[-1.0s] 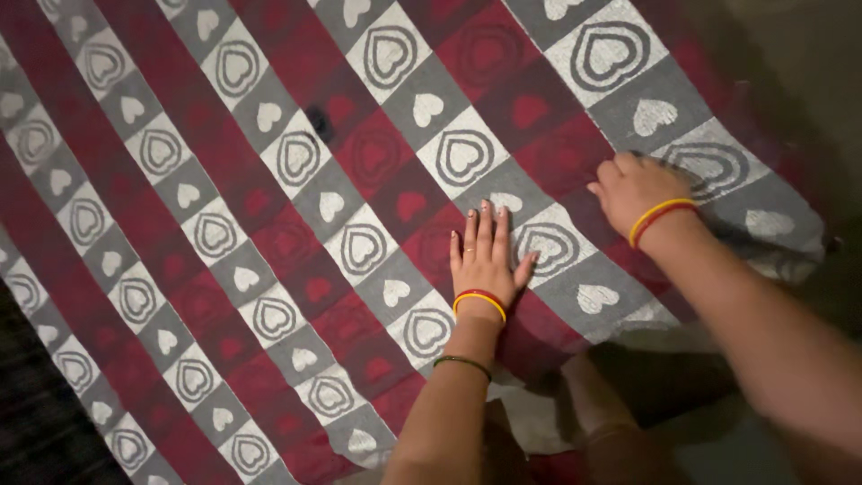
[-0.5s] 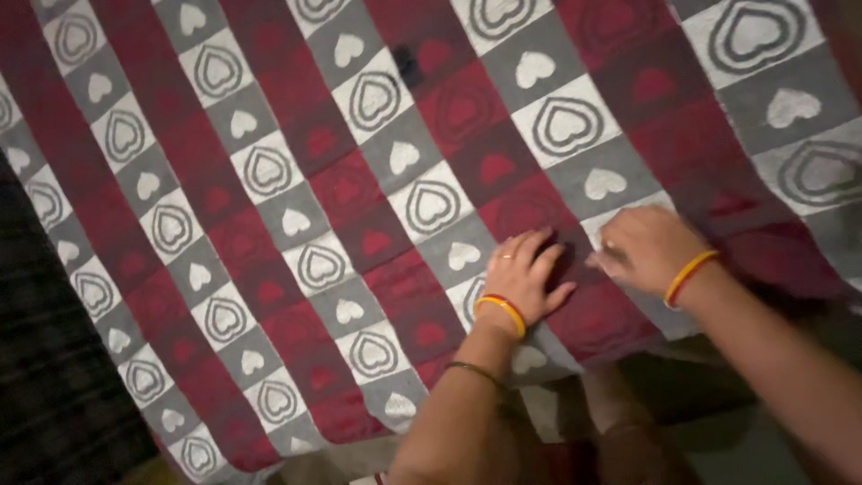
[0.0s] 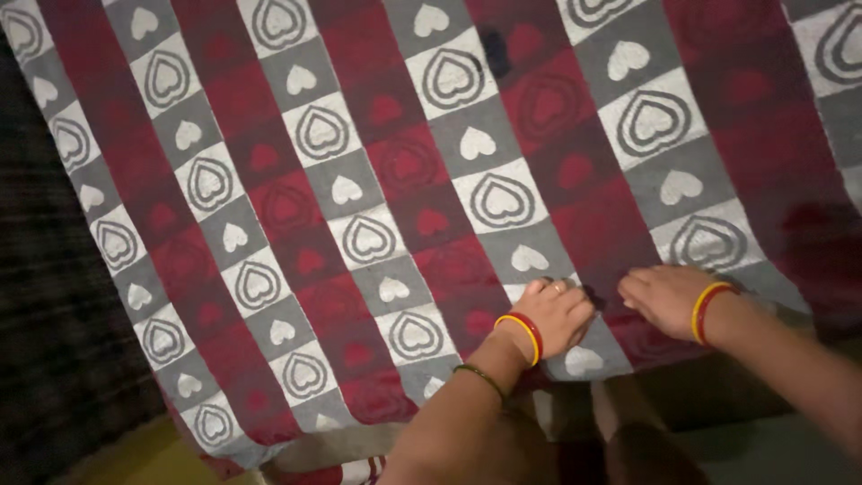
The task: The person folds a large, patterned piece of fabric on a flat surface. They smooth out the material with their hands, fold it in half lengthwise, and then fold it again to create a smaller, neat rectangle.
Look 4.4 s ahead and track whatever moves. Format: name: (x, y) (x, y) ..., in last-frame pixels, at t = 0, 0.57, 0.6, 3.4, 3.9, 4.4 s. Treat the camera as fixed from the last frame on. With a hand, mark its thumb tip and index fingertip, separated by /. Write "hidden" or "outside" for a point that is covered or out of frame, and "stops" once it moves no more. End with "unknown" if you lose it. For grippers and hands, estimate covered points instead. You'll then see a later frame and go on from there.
maroon and grey heart-patterned sheet: (451, 202) (406, 212) (408, 210) (420, 201) (384, 213) (328, 227)
left hand: (584, 328)/(588, 312) (423, 196)/(382, 161) (421, 196)/(379, 161) (454, 172)/(431, 140) (352, 245)/(321, 220) (223, 314)/(184, 314)
right hand: (626, 302)/(629, 296) (533, 203)/(537, 159) (559, 191)/(571, 148) (592, 122)/(609, 67) (370, 244)/(354, 200) (432, 151)/(444, 99)

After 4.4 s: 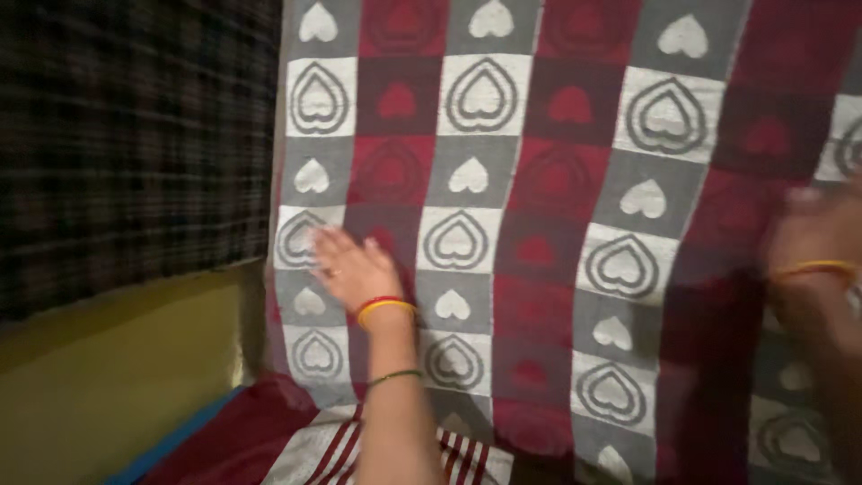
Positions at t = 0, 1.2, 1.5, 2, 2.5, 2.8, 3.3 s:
maroon and grey heart-patterned sheet: (579, 222) (430, 194) (416, 192) (443, 202) (471, 211) (511, 237) (609, 253)
left hand: (378, 239)/(337, 218) (349, 229)/(309, 205) (314, 299)/(264, 296) (286, 324)/(272, 311) (375, 287)/(339, 261) (441, 275)/(409, 239) (592, 268)/(584, 224)
right hand: (758, 208)/(829, 163) (323, 95)/(315, 39) (301, 258)/(268, 224) (286, 266)/(282, 260) (419, 394)/(395, 361) (535, 211)/(539, 149) (656, 301)/(655, 253)

